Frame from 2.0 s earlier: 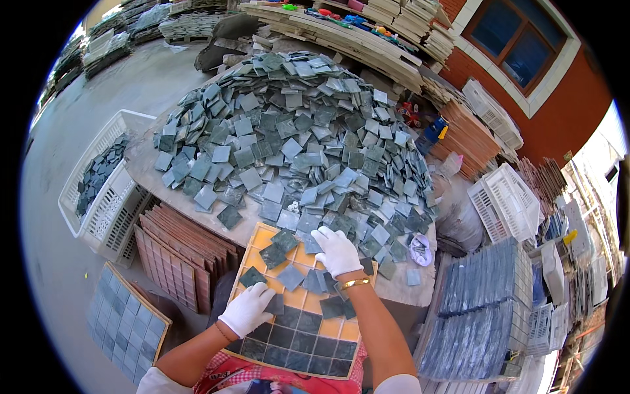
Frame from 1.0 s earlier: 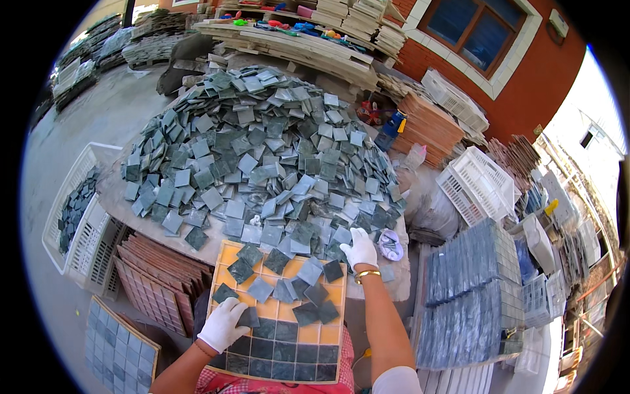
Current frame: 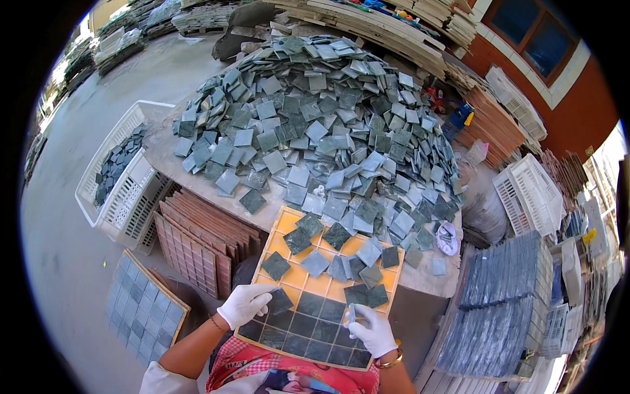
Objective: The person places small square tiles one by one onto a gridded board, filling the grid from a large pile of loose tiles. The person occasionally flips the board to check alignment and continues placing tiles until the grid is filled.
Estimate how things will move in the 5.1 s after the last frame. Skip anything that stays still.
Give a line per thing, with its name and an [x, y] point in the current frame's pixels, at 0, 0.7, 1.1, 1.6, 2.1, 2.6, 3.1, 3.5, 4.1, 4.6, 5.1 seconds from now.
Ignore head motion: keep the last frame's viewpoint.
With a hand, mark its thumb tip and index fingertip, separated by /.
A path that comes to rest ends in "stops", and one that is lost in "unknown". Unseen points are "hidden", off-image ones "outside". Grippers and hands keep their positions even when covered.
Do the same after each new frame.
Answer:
dark gray square tile: [280, 301] [281, 300] [307, 304] stops
dark green square tile: [376, 295] [376, 295] [374, 295] [373, 320] [370, 319] [370, 321] [370, 321] hidden hidden hidden hidden
dark green square tile: hidden hidden hidden [415, 256] [415, 256] [417, 235] [396, 281] [378, 301] hidden hidden hidden
dark green square tile: hidden hidden hidden hidden hidden hidden hidden hidden [414, 221] [360, 293] [378, 300]
left hand: [267, 296]/[275, 291] [271, 297]/[279, 289] [304, 247]/[306, 225] [345, 303]/[351, 280] [347, 300]/[364, 271] [329, 237]/[342, 217] [364, 269]/[374, 249] [360, 323]/[367, 292] [379, 330]/[385, 296] [345, 351]/[353, 323] [357, 325]/[356, 289]
right hand: [347, 324]/[348, 309] [344, 326]/[350, 313] [369, 310]/[375, 293] [368, 333]/[374, 311] [369, 320]/[374, 302] [408, 242]/[420, 224] [388, 294]/[393, 272] [378, 303]/[377, 288] [409, 229]/[420, 221] [359, 306]/[364, 283] [391, 250]/[402, 237]

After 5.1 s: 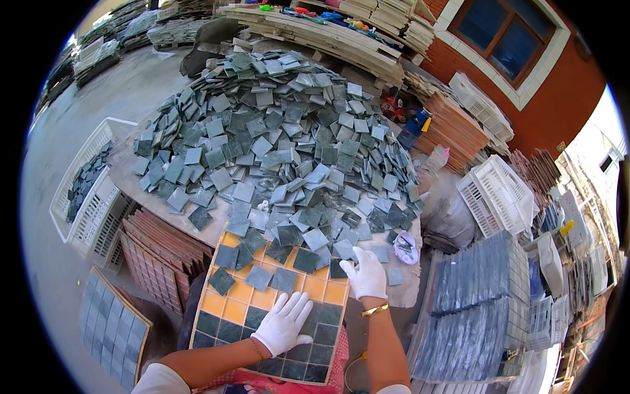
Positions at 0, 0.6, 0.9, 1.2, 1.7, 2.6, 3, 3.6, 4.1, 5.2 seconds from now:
gray-green square tile: hidden [340, 283] [305, 295] [290, 299] [289, 303] [289, 303] hidden hidden hidden hidden
blue-gray square tile: [285, 280] [285, 280] [287, 279] [267, 267] [232, 316] [244, 314] [221, 312] [229, 313] [254, 307] [254, 307]
dark gray square tile: [338, 269] [338, 269] [338, 269] [338, 269] [341, 267] [311, 290] [269, 275] [271, 255] hidden hidden
left hand: [312, 340]/[308, 304] [298, 317]/[307, 301] [284, 291]/[289, 270] [270, 280]/[264, 254] [239, 330]/[234, 304] [249, 327]/[246, 302] [227, 324]/[224, 306] [240, 325]/[234, 300] [218, 259]/[208, 235] [201, 197]/[194, 175]
right hand: [342, 263]/[355, 249] [350, 280]/[347, 269] [313, 294]/[310, 283] [299, 296]/[296, 286] [330, 277]/[350, 260] [309, 300]/[313, 283] [281, 275]/[279, 265] [275, 263]/[275, 238] [303, 243]/[303, 231] [295, 246]/[298, 232]

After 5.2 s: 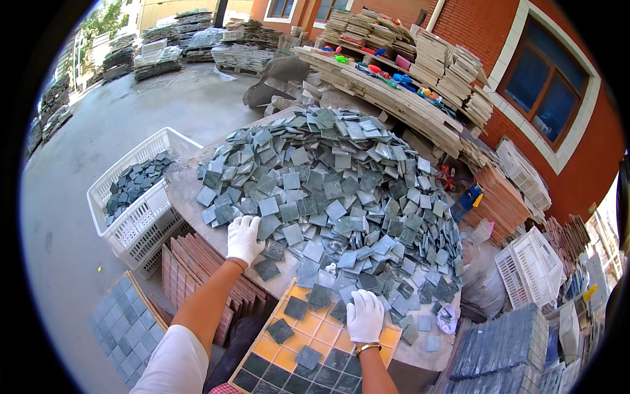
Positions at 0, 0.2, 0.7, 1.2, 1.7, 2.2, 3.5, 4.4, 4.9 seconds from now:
blue-green square tile: [246, 225] [248, 227] [293, 340] [235, 353] [250, 358] [245, 357] [242, 351] [238, 363] [249, 351]
left hand: [261, 241]/[258, 218] [259, 232]/[258, 221] [307, 324]/[311, 331] [229, 336]/[246, 338] [246, 354]/[255, 343] [240, 353]/[249, 345] [234, 348]/[240, 338] [238, 343]/[247, 342] [231, 323]/[260, 327]
right hand: [349, 305]/[355, 294] [345, 303]/[351, 292] [317, 321]/[322, 304] [288, 358]/[286, 348] [293, 369]/[294, 353] [301, 366]/[303, 350] [276, 359]/[278, 338] [291, 327]/[293, 319] [266, 362]/[268, 335]

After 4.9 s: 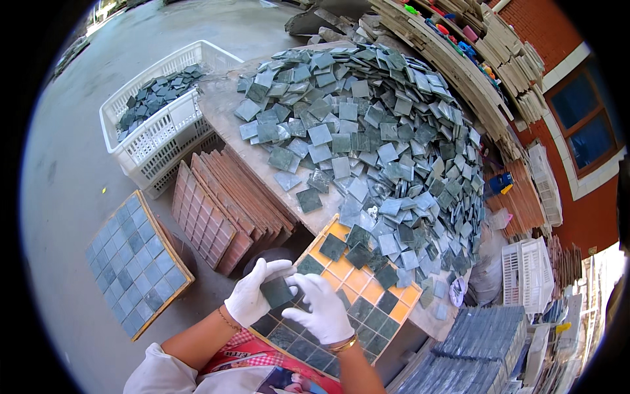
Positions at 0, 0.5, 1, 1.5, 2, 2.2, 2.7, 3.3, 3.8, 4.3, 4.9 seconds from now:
blue-green square tile: [277, 292] [307, 309] [342, 301] [350, 312] [344, 296] [338, 295] hidden hidden hidden hidden hidden
dark green square tile: [386, 276] [386, 276] [386, 276] [386, 276] [386, 276] [386, 276] [386, 276] [371, 290] hidden hidden hidden
dark green square tile: [358, 255] [358, 255] [358, 255] [358, 255] [358, 255] [358, 255] [358, 255] [356, 255] [347, 278] hidden hidden
dark green square tile: hidden hidden hidden hidden hidden hidden hidden [372, 258] [372, 258] [366, 256] [352, 276]
left hand: [262, 258]/[292, 265] [303, 293]/[308, 275] [307, 294]/[320, 279] [319, 300]/[338, 286] [307, 306]/[322, 279] [308, 323]/[317, 287] [337, 326]/[351, 294] [343, 265]/[359, 243] [336, 285]/[351, 261] [353, 250]/[356, 223] [363, 221]/[364, 194]
right hand: [291, 305]/[300, 275] [303, 317]/[309, 288] [328, 303]/[350, 282] [360, 314]/[360, 305] [350, 293]/[352, 285] [352, 299]/[356, 284] [358, 301]/[366, 290] [362, 299]/[374, 282] [372, 268]/[390, 253] [375, 241]/[387, 242] [360, 275]/[356, 264]

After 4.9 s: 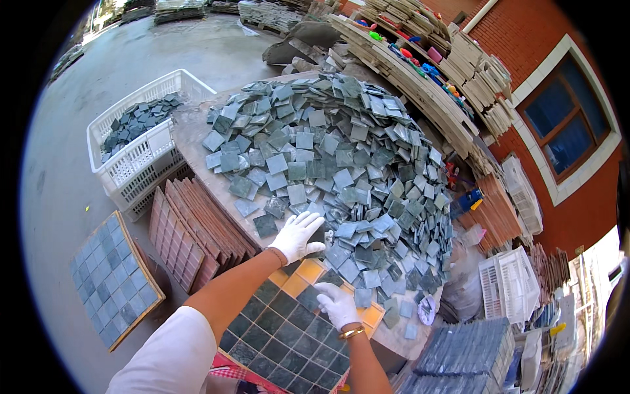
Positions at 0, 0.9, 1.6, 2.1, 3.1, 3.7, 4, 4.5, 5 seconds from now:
dark gray square tile: hidden hidden hidden hidden [290, 284] [270, 268] [254, 279] [236, 293] [243, 302]
dark green square tile: hidden hidden hidden hidden [345, 257] [300, 286] [293, 287] hidden hidden
left hand: [320, 245]/[320, 220] [153, 141]/[151, 134] [333, 284]/[341, 272] [343, 273]/[351, 260] [286, 292]/[302, 273] [262, 258]/[271, 267] [240, 270]/[250, 272] [222, 288]/[233, 286] [227, 297]/[236, 295]
right hand: [319, 296]/[315, 286] [361, 308]/[361, 300] [383, 285]/[380, 278] [316, 299]/[317, 289] [338, 263]/[356, 259] [300, 296]/[310, 279] [290, 297]/[301, 276] [282, 278]/[297, 257] [307, 239]/[329, 228]

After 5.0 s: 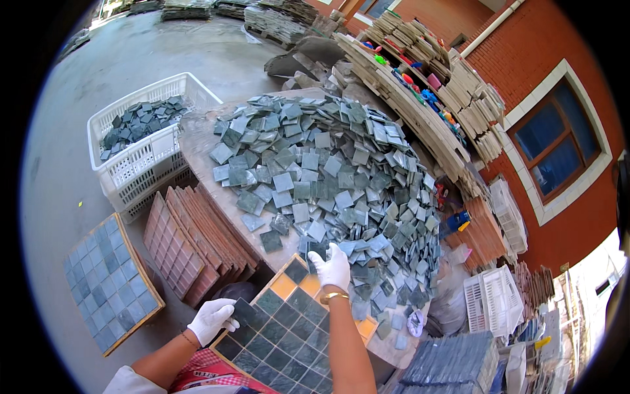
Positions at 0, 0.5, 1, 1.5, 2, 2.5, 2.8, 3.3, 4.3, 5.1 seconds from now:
dark gray square tile: [243, 312] [244, 315] [243, 317] [240, 314] [243, 319] [236, 319] [286, 315] [287, 319] hidden hidden
dark green square tile: [317, 253] [315, 264] [285, 280] [278, 291] [274, 285] [284, 285] [284, 285] hidden hidden hidden
dark green square tile: [334, 292] [334, 292] [334, 292] [334, 292] [334, 292] [335, 293] [335, 292] [354, 303] hidden hidden
gray-green square tile: hidden hidden hidden hidden hidden hidden hidden hidden [370, 281] [312, 282]
left hand: [230, 307]/[239, 306] [230, 310]/[239, 309] [227, 311]/[236, 309] [226, 309]/[235, 308] [229, 313]/[240, 312] [229, 314]/[239, 310] [277, 313]/[286, 301] [276, 310]/[276, 271] [300, 269]/[301, 245] [297, 263]/[304, 249]
right hand: [308, 255]/[329, 245] [307, 266]/[329, 256] [289, 285]/[295, 271] [274, 299]/[281, 290] [267, 288]/[273, 281] [324, 299]/[338, 281] [326, 301]/[338, 286] [343, 310]/[360, 298] [365, 281]/[372, 274] [321, 279]/[318, 275]

